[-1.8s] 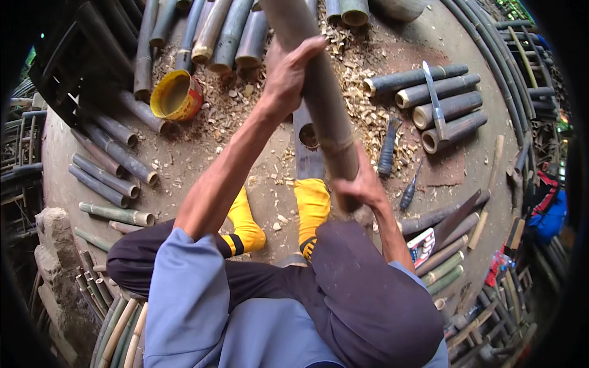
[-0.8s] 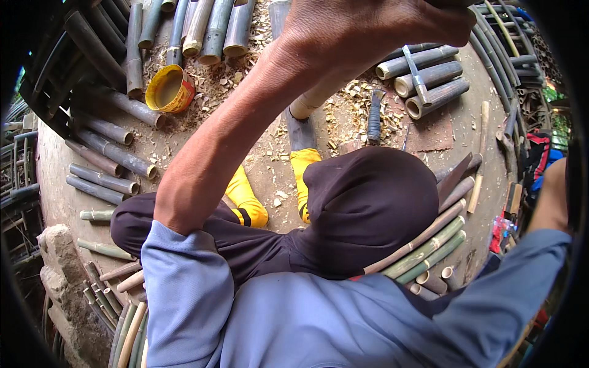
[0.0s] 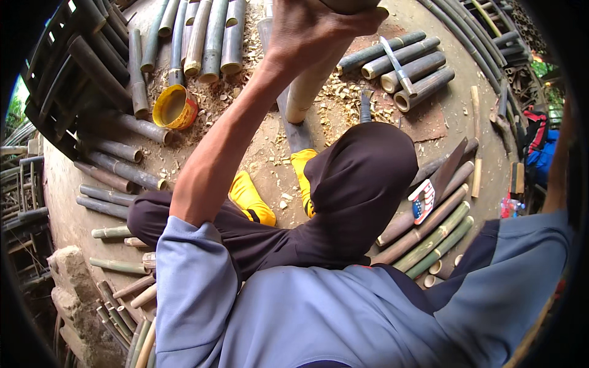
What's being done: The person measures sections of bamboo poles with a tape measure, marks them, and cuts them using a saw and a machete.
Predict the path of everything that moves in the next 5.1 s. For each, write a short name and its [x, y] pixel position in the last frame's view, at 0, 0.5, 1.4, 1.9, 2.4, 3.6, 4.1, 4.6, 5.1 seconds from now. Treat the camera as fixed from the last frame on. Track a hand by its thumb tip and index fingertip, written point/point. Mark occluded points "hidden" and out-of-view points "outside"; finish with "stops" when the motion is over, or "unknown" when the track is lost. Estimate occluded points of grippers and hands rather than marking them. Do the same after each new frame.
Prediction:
light brown bamboo pole: [324, 55] [324, 62] [411, 34] [405, 88] [400, 87] [247, 43] [266, 45] stops
dark bamboo tube with two holes: [284, 106] [284, 106] [284, 106] [284, 106] [284, 106] [284, 106] [284, 106] [284, 106] [279, 36]
left hand: [383, 16]/outside [383, 17]/outside [326, 104]/[314, 81] [333, 111]/[321, 87] [328, 113]/[317, 92] [247, 39]/[228, 30] [193, 112]/[194, 102] [277, 108]/[272, 110] [292, 80]/[289, 76]
right hand: [464, 104]/[464, 85] [473, 99]/[470, 81] [394, 30]/[366, 13] [375, 50]/[335, 66] [376, 51]/[340, 58] [348, 123]/[346, 120] [379, 188]/[383, 180] [409, 209]/[413, 202] [427, 166]/[431, 156]

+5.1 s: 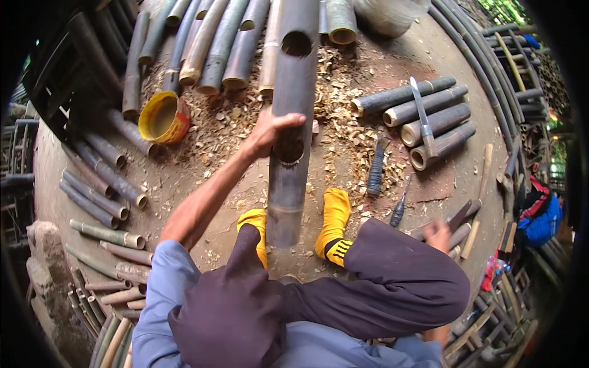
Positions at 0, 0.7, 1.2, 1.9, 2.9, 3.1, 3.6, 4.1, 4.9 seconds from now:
dark bamboo tube with two holes: [294, 101] [217, 178] [214, 179] [225, 175] [221, 175] [222, 174] stops
notched wooden support block: [315, 127] [281, 140] [293, 171] [298, 162] stops
machete: [422, 117] [422, 117] [422, 117] [426, 115] [289, 166] [299, 158] [287, 166] [292, 148] [289, 166]
left hand: [300, 119]/[297, 109] [218, 196]/[220, 159] [179, 194]/[186, 161] [274, 205]/[283, 168] [268, 201]/[277, 169] [269, 206]/[275, 171] [269, 199]/[277, 168] [273, 191]/[274, 170] [274, 193]/[275, 171]
right hand: [426, 230]/[432, 219] [300, 166]/[313, 152] [278, 202]/[300, 196] [425, 143]/[435, 128] [301, 206]/[310, 196] [299, 199]/[311, 189] [302, 206]/[309, 196] [297, 201]/[308, 192] [302, 206]/[309, 199]

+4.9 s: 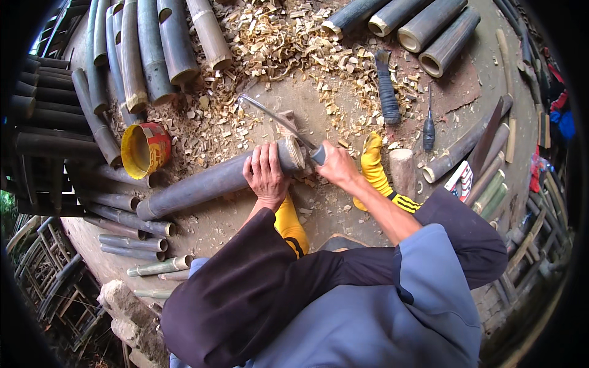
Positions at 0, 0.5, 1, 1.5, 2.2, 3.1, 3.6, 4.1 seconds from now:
machete: [287, 126] [282, 124] [284, 111] [290, 124] [291, 124] [293, 98] [285, 125] [285, 106]
left hand: [283, 163]/[272, 143] [281, 180]/[272, 146] [277, 169]/[267, 143] [281, 163]/[272, 142] [279, 164]/[273, 144] [272, 179]/[262, 147] [271, 172]/[265, 146] [274, 166]/[263, 147]

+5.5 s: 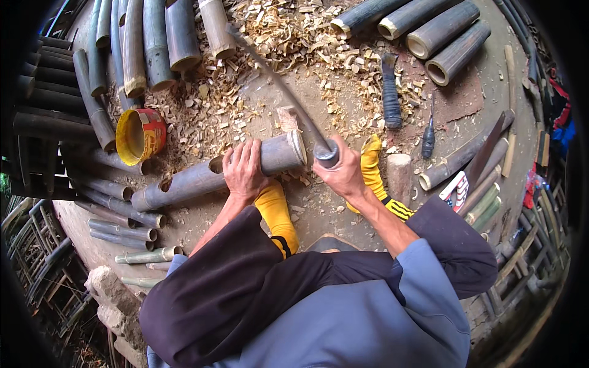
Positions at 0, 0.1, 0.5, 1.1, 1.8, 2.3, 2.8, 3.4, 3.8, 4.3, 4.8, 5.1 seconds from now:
machete: [290, 95] [306, 131] [288, 116] [290, 92] [288, 91] [285, 116] [287, 105] [291, 112] [284, 106] [308, 117] [293, 111] [289, 113]

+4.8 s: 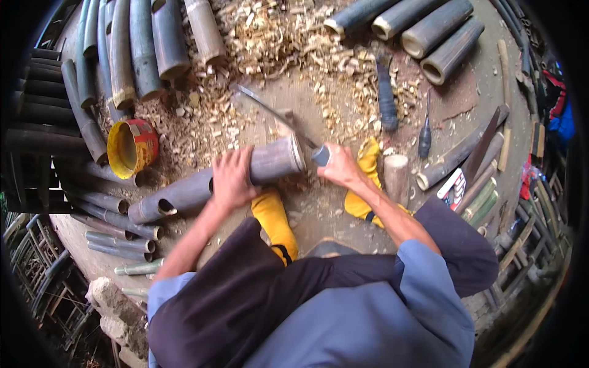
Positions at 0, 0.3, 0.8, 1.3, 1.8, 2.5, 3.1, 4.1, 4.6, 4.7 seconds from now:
dark bamboo tube with two holes: [214, 181] [215, 183] [214, 183] [216, 183] [216, 185] [217, 190] [191, 257] [150, 247] [172, 230] [165, 230]
machete: [283, 121] [280, 123] [283, 114] [301, 139] [395, 26] [428, 29] stops
left hand: [258, 188]/[249, 144] [262, 180]/[246, 149] [250, 178]/[242, 154] [254, 172]/[243, 152] [246, 187]/[225, 174] [183, 203]/[189, 189] [175, 218]/[190, 184] [145, 289]/[120, 219] [157, 242]/[161, 198] [151, 249]/[150, 202]
right hand: [320, 169]/[322, 160] [317, 162]/[323, 156] [316, 165]/[320, 156] [317, 165]/[320, 157] [380, 83]/[393, 80] [399, 73]/[407, 59] [413, 269]/[401, 103] [366, 79]/[354, 74] [404, 92]/[383, 54] [387, 88]/[368, 65]

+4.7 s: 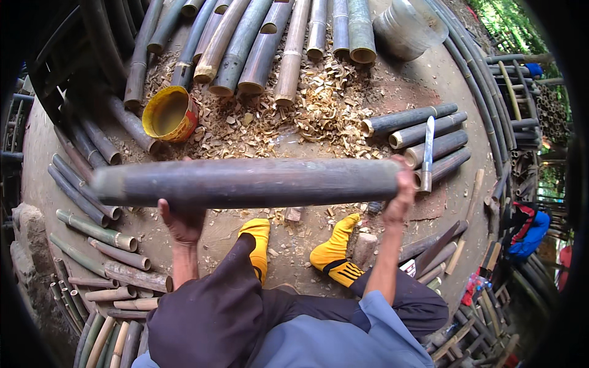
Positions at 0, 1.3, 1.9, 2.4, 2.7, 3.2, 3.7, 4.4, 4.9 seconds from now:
dark bamboo tube with two holes: [250, 183] [306, 102] [314, 32] stops
left hand: [159, 203]/[177, 166] [283, 87]/[264, 68] [233, 209]/[228, 201] [164, 305]/[155, 305] [159, 325]/[152, 326] [153, 301]/[150, 305] [144, 291]/[141, 303] [173, 292]/[156, 300] [177, 295]/[160, 301]
right hand: [397, 177]/[389, 161] [310, 214]/[300, 196] [263, 126]/[264, 109] [350, 95]/[341, 90] [338, 129]/[318, 115] [303, 128]/[287, 115] [272, 110]/[264, 97] [134, 240]/[127, 238] [115, 275]/[108, 268]

